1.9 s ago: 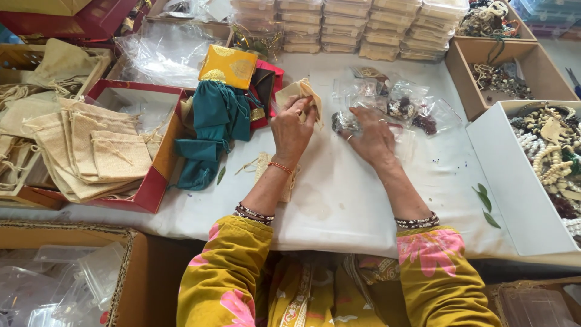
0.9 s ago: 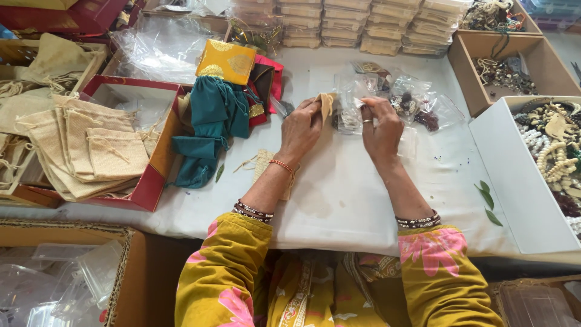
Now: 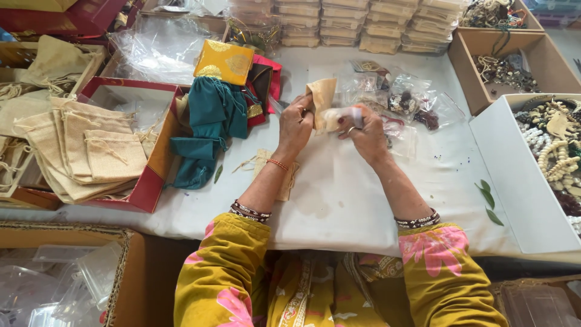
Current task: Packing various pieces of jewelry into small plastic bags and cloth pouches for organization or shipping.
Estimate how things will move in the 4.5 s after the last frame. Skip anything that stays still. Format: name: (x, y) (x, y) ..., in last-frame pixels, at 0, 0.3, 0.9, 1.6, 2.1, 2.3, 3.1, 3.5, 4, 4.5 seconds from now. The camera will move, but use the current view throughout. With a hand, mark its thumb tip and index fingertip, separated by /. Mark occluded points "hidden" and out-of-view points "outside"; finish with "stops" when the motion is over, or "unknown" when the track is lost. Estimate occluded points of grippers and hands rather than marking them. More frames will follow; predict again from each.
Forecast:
beige drawstring cloth pouch: (321, 100) (328, 107) (323, 99) (338, 105) (331, 104) (332, 113) (349, 116) (347, 113) (345, 107) (337, 119)
left hand: (309, 111)/(316, 93) (325, 121)/(324, 103) (331, 130)/(331, 107) (336, 135)/(346, 110) (318, 120)/(326, 95) (316, 117)/(330, 102) (333, 106)/(335, 90) (335, 108)/(340, 109) (334, 109)/(336, 98) (318, 117)/(323, 114)
right hand: (339, 125)/(341, 115) (341, 118)/(345, 113) (338, 120)/(354, 108) (348, 117)/(356, 113) (351, 112)/(356, 100) (359, 114)/(363, 89) (373, 98)/(371, 96) (367, 98)/(363, 94) (359, 108)/(362, 100) (359, 122)/(351, 111)

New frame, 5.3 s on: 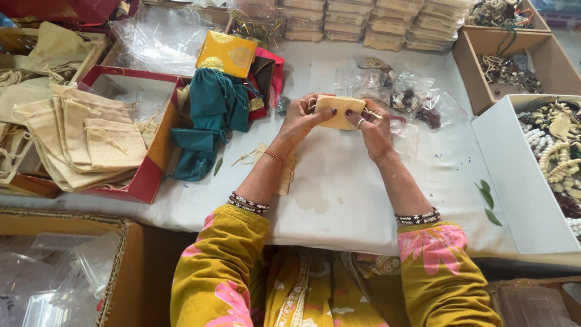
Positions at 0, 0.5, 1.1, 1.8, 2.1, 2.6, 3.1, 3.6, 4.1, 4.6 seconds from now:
beige drawstring cloth pouch: (339, 113) (288, 129) (275, 169) (260, 163) stops
beige drawstring cloth pouch: (115, 144) (115, 144) (115, 144) (115, 144) (99, 128) (267, 113) (323, 111) (308, 97) (310, 102) (323, 106)
small clear plastic jewelry bag: hidden hidden hidden hidden hidden hidden hidden (353, 105) (353, 105) (330, 117)
left hand: (334, 111)/(334, 98) (272, 119)/(273, 109) (282, 175)/(280, 149) (111, 154)/(99, 114) (106, 145)/(90, 110) (259, 105)/(272, 96) (328, 107)/(340, 89) (312, 98)/(307, 96) (310, 109)/(309, 93) (321, 126)/(321, 114)
right hand: (349, 111)/(349, 104) (344, 114)/(344, 108) (340, 122)/(338, 117) (340, 121)/(338, 116) (339, 120)/(337, 115) (340, 119)/(338, 113) (336, 124)/(333, 116) (353, 108)/(353, 104) (341, 126)/(344, 108) (334, 126)/(332, 108)

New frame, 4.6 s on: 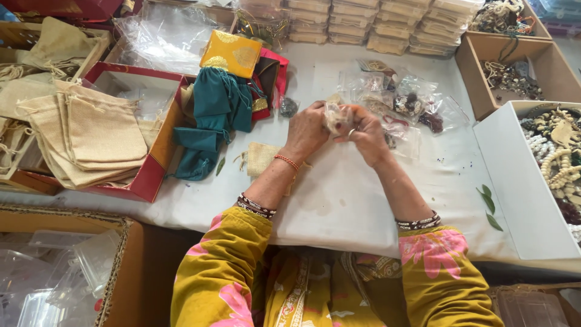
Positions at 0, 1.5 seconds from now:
small clear plastic jewelry bag: (339, 118) (353, 117)
left hand: (328, 127)/(329, 114) (341, 128)/(346, 108)
right hand: (342, 127)/(340, 109) (347, 121)/(354, 122)

